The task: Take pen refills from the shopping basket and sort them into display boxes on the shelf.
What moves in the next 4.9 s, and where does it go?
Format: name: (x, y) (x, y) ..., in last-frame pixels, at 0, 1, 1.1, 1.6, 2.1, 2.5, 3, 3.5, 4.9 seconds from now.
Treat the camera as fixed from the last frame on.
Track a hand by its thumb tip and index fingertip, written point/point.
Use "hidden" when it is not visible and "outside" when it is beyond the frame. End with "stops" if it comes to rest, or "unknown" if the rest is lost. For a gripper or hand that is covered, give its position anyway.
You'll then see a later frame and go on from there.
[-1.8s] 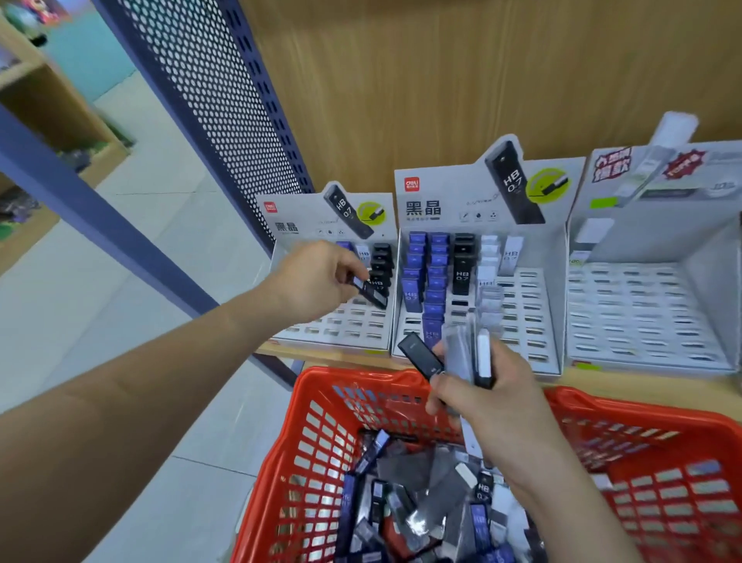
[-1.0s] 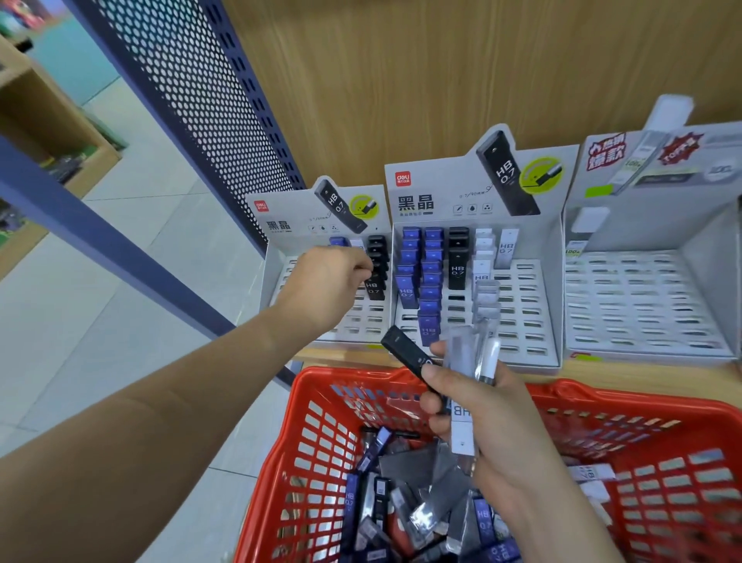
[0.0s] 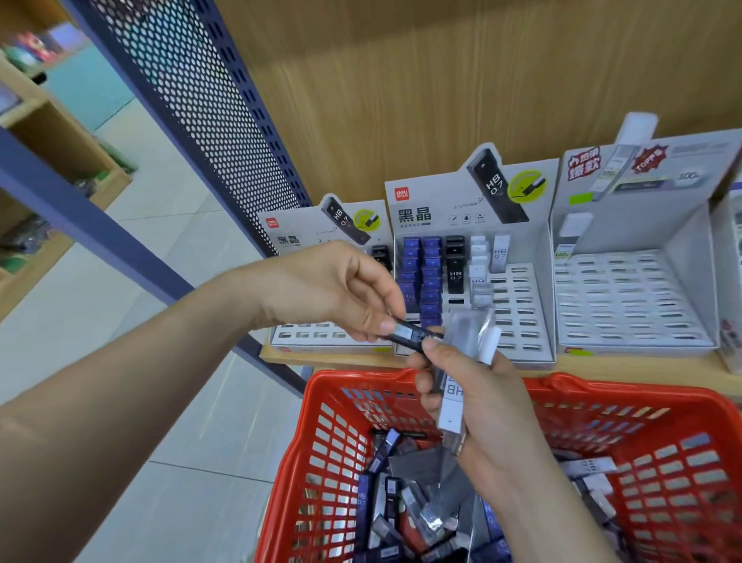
black HB refill case: (412, 337) (347, 277) (351, 287) (378, 304) stops
white HB refill case: hidden hidden hidden hidden hidden (434, 360) (391, 389) (332, 280) hidden
white HB refill case: (456, 383) (491, 380) (499, 376) (490, 384) (481, 396) (475, 409) (466, 431) (397, 405) (390, 380)
clear refill case with white cap: (487, 354) hidden hidden (513, 346) (496, 353) (490, 368) (492, 387) (420, 381) (428, 410)
left hand: (395, 335)/(402, 320) (336, 261)/(333, 262) (339, 274)/(339, 273) (368, 295)/(373, 297) (379, 289)/(381, 291) (437, 331)/(433, 318) (381, 422)/(381, 394) (321, 270)/(309, 272) (362, 254)/(374, 252)
right hand: (418, 345)/(412, 345) (451, 349)/(429, 324) (455, 359)/(433, 320) (446, 358)/(428, 328) (439, 376)/(412, 339) (424, 381)/(409, 354) (410, 386)/(413, 389) (373, 347)/(363, 366) (383, 371)/(372, 378)

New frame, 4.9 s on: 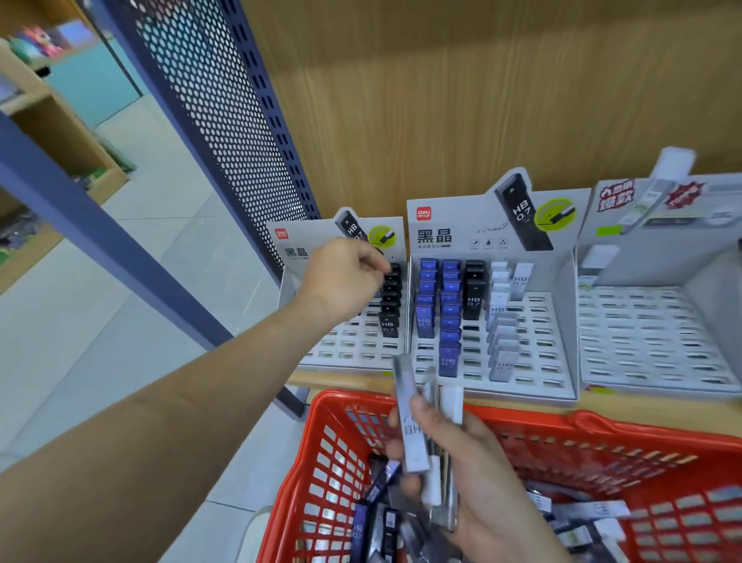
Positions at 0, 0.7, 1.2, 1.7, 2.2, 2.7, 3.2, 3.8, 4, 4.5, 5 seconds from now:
white HB refill case: (410, 416) (505, 424) (669, 412) (543, 279) (527, 293) (543, 290) stops
clear refill case with white cap: (431, 447) (612, 486) outside (710, 436) (677, 408) (686, 366) (565, 348) (696, 301) (657, 258) (641, 262) (640, 261)
clear refill case with white cap: (451, 453) (622, 481) outside (728, 462) (700, 451) (708, 424) (675, 431) (701, 420) (714, 421) (735, 423) (722, 429)
left hand: (377, 273)/(391, 271) (453, 457)/(477, 443) (630, 353)/(659, 359) (535, 269)/(540, 271) (521, 270)/(513, 277) (664, 325)/(648, 377) (513, 340)/(522, 308) (682, 264)/(677, 256) (652, 218)/(639, 210) (645, 244)/(631, 246) (633, 227)/(638, 216)
right hand: (403, 406)/(386, 411) (513, 405)/(532, 397) (711, 400)/(726, 387) (700, 392)/(672, 369) (679, 376)/(646, 357) (711, 353)/(662, 320) (650, 337)/(601, 334) (700, 334)/(657, 336) (711, 366)/(694, 343) (722, 379)/(710, 346) (732, 382)/(705, 354)

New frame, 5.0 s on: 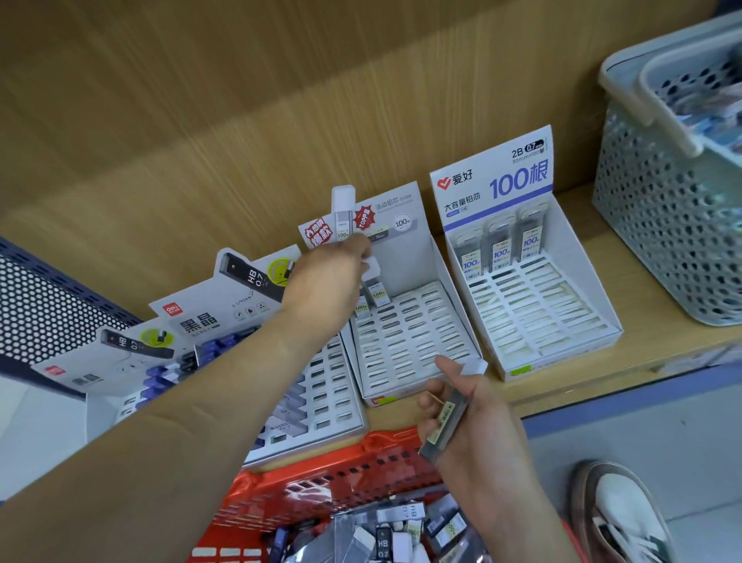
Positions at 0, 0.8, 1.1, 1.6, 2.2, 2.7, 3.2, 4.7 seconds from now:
clear refill case with white cap: (451, 412) (417, 408) (379, 354) (393, 272) (398, 281) stops
left hand: (356, 260)/(360, 248) (409, 366)/(417, 345) (369, 312)/(360, 315) (393, 257)/(392, 257) (385, 249)/(384, 250) (375, 298)/(388, 280) outside outside
right hand: (440, 373)/(426, 352) (410, 344)/(375, 398) (396, 364)/(380, 366) (415, 415)/(413, 366) (422, 435)/(418, 386) (429, 403)/(416, 357) (381, 535)/(367, 517) (410, 560)/(407, 555)

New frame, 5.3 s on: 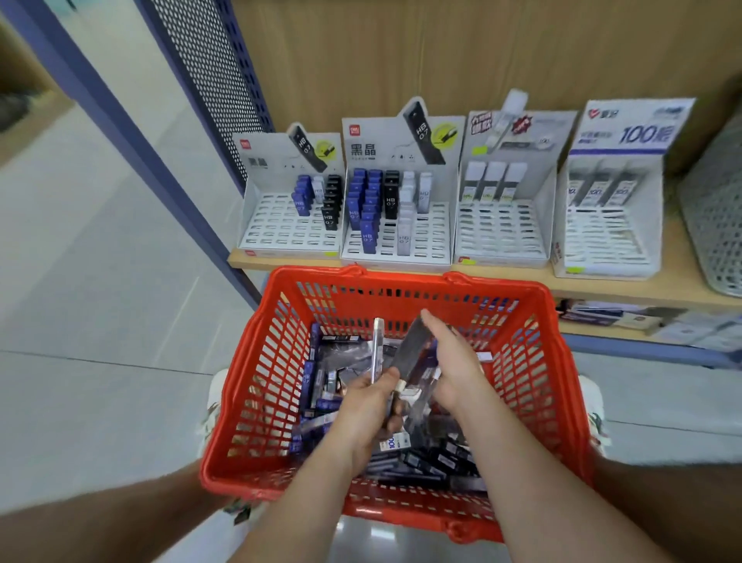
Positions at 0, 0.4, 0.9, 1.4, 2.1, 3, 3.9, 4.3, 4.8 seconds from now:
wide refill case with blue 100 label: (378, 352) (371, 330) (372, 328) (400, 302) (498, 195) (583, 184) stops
clear refill case with white cap: (420, 406) (407, 417) hidden hidden hidden (555, 259) (568, 257) (549, 230) (581, 187)
white HB refill case: (322, 423) (341, 412) (368, 395) (369, 285) (464, 147) hidden hidden (529, 222) (506, 209)
blue HB refill case: hidden (425, 342) (405, 321) (441, 278) (554, 247) (597, 286) (611, 282) (602, 260) (604, 217)
bunch of wide refill cases: (409, 352) (407, 351) (400, 351) (434, 317) (525, 283) (583, 281) (599, 277) (588, 258) (577, 244)
left hand: (398, 370)/(397, 383) (392, 344)/(402, 356) (392, 381)/(386, 388) (406, 288)/(403, 281) (502, 149)/(489, 143) (606, 162)/(612, 155) (618, 154)/(613, 145) (567, 234)/(560, 238) (544, 209)/(533, 210)
right hand: (411, 310)/(412, 325) (403, 319)/(394, 333) (359, 317)/(369, 311) (400, 259)/(406, 263) (512, 235)/(523, 226) (612, 249)/(609, 259) (635, 246)/(626, 246) (624, 220)/(616, 227) (576, 197)/(561, 185)

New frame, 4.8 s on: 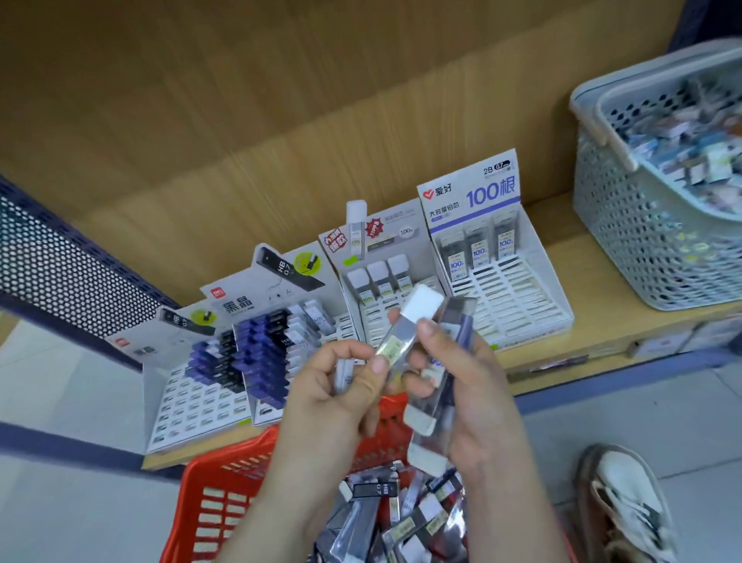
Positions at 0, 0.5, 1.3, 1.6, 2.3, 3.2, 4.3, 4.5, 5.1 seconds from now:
clear refill case with white cap: (405, 330) (391, 336) (433, 283) (388, 256) (418, 261) (423, 264) stops
white HB refill case: (344, 374) (356, 335) (423, 330) (427, 338) (449, 342) (429, 328) (307, 324) (313, 325) (287, 305)
blue HB refill case: (457, 339) (431, 347) (434, 344) (468, 368) (482, 366) (466, 357) (398, 390) (398, 391) (398, 382)
bunch of wide refill cases: (441, 383) (423, 373) (426, 396) (451, 394) (467, 401) (450, 384) (380, 404) stops
left hand: (384, 359)/(380, 356) (401, 316)/(384, 331) (385, 276)/(398, 287) (350, 233)/(356, 235) (417, 240)/(414, 239) (425, 299)/(434, 292) (304, 315)/(309, 308) (305, 323)/(309, 329) (262, 289)/(278, 277)
right hand: (413, 332)/(402, 314) (367, 368)/(394, 345) (368, 341)/(383, 323) (413, 356)/(420, 348) (439, 355)/(447, 352) (420, 348)/(426, 338) (376, 362)/(364, 347) (375, 362)/(363, 350) (370, 359)/(358, 352)

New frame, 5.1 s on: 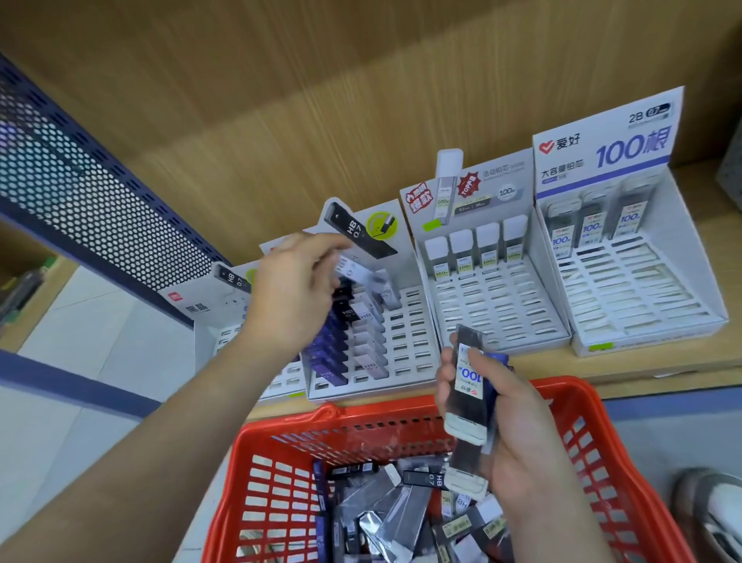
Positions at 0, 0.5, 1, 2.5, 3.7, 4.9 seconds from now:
white HB refill case: (359, 274) (237, 326) (262, 323) (233, 338) stops
blue HB refill case: (492, 380) hidden hidden (191, 440) (235, 352) (239, 355)
bunch of wide refill cases: (468, 404) (367, 419) (313, 418) (291, 429) (286, 455) (320, 442)
left hand: (329, 252)/(348, 240) (210, 325)/(222, 312) (242, 317)/(253, 307) (153, 424)/(175, 419) (215, 348)/(225, 338) (232, 350)/(238, 343)
right hand: (459, 348)/(439, 337) (362, 385)/(348, 336) (302, 388)/(294, 354) (259, 357)/(245, 360) (255, 414)/(236, 411) (285, 410)/(276, 398)

